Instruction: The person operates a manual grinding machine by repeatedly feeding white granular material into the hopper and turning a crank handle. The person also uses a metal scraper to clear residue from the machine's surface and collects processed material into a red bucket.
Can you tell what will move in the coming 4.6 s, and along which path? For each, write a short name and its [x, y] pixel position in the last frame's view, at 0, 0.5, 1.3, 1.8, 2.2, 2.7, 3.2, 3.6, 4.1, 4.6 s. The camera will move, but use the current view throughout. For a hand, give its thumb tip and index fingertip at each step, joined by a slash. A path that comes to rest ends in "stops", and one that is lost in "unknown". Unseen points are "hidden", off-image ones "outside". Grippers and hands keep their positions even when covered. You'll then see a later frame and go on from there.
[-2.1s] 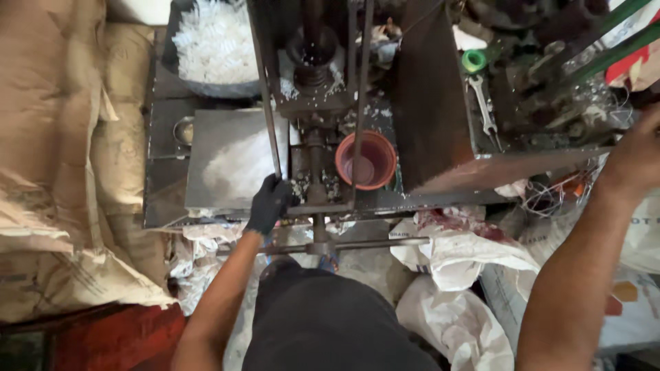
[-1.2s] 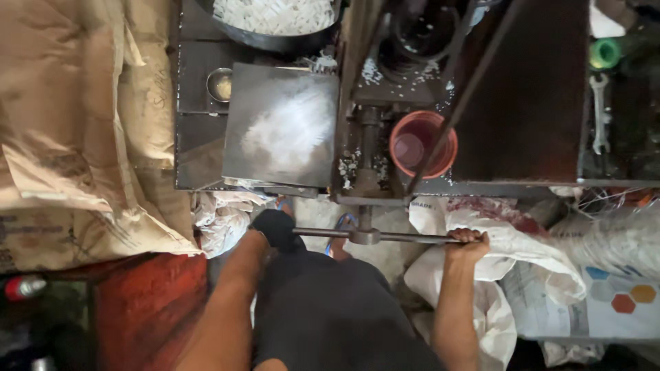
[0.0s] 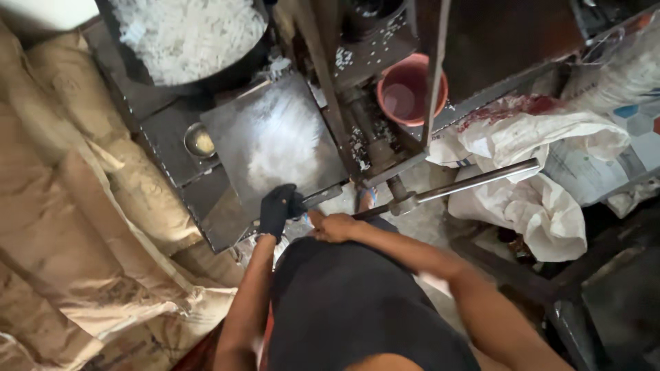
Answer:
steel T-bar crank handle: [403, 204] [417, 204] stops
steel mold block with guide pins: hidden hidden [307, 118] [285, 150] [288, 154] [285, 153] [282, 157] stops
flat steel mold half: hidden hidden [319, 124] [298, 154] [298, 158] [292, 157] [292, 164] [307, 177] [325, 116] hidden
left hand: [290, 189]/[296, 191] [341, 118]/[322, 108] [317, 130]/[300, 110] [301, 162]/[271, 151] [299, 163]/[270, 153] [295, 165]/[264, 157] [260, 206]/[267, 203] [314, 207]/[291, 184] [329, 118]/[321, 110] [308, 112]/[304, 109]
right hand: [314, 237]/[316, 232] [391, 75]/[390, 73] [371, 88]/[370, 83] [366, 78]/[367, 67] [406, 80]/[405, 79] [394, 121]/[392, 119] [279, 181]/[300, 138] [298, 199]/[308, 152] [397, 141]/[399, 136] [393, 144]/[396, 140]

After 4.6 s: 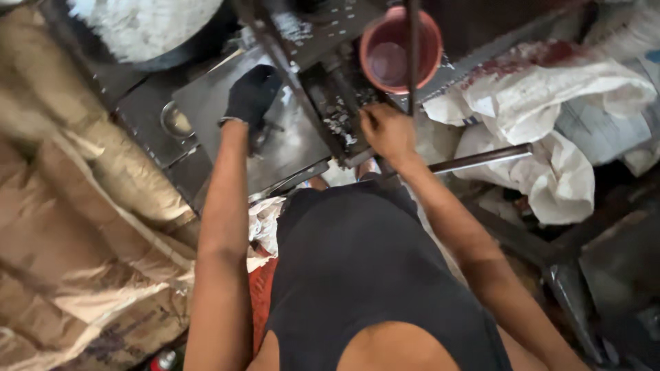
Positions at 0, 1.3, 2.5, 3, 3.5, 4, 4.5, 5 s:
steel mold block with guide pins: [258, 136] hidden [249, 140] [253, 138] [249, 140] [249, 140] [239, 145] [235, 145]
metal ejector plate with pins: hidden [286, 136] [232, 131] [235, 127] [233, 138] [233, 133] [220, 146] [232, 152]
small white molded plastic piece: hidden hidden hidden [270, 143] [277, 143] [277, 126] hidden hidden
left hand: [275, 79]/[272, 76] [302, 156]/[272, 102] [221, 123]/[228, 120] [228, 128]/[228, 121] [220, 156]/[220, 145] [259, 170]/[220, 149] [264, 168]/[211, 152] [247, 157]/[224, 156]
right hand: [362, 112]/[365, 108] [369, 108]/[383, 121] [265, 148]/[269, 149] [276, 143]/[276, 145] [288, 147]/[287, 147] [283, 119]/[280, 122] [245, 134]/[208, 118] [233, 143]/[209, 137]

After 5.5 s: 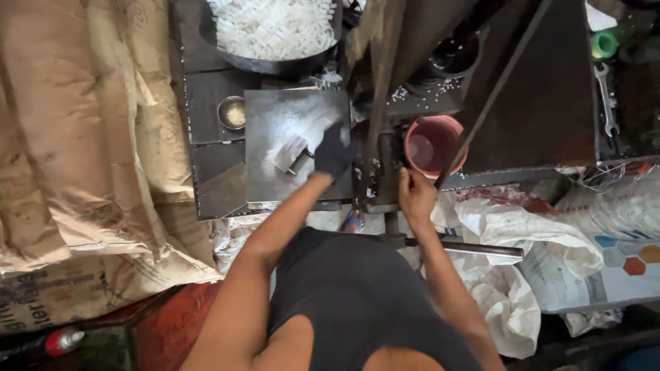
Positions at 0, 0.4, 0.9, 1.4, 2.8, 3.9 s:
steel T-bar crank handle: [397, 241] [397, 241] [397, 241] [397, 241] [397, 241] [381, 240]
steel mold block with guide pins: [291, 154] [291, 154] [291, 154] [301, 143] [361, 95] hidden
flat steel mold half: hidden hidden [318, 168] [311, 149] [368, 106] hidden
left hand: [359, 142]/[340, 117] [367, 133]/[359, 121] [304, 186]/[292, 173] [309, 164]/[287, 135] [364, 116]/[355, 98] [318, 176]/[321, 177]
right hand: [401, 170]/[405, 170] [397, 172]/[401, 173] [319, 172]/[335, 147] [316, 153]/[323, 141] [401, 163]/[403, 168] [414, 222]/[422, 218]

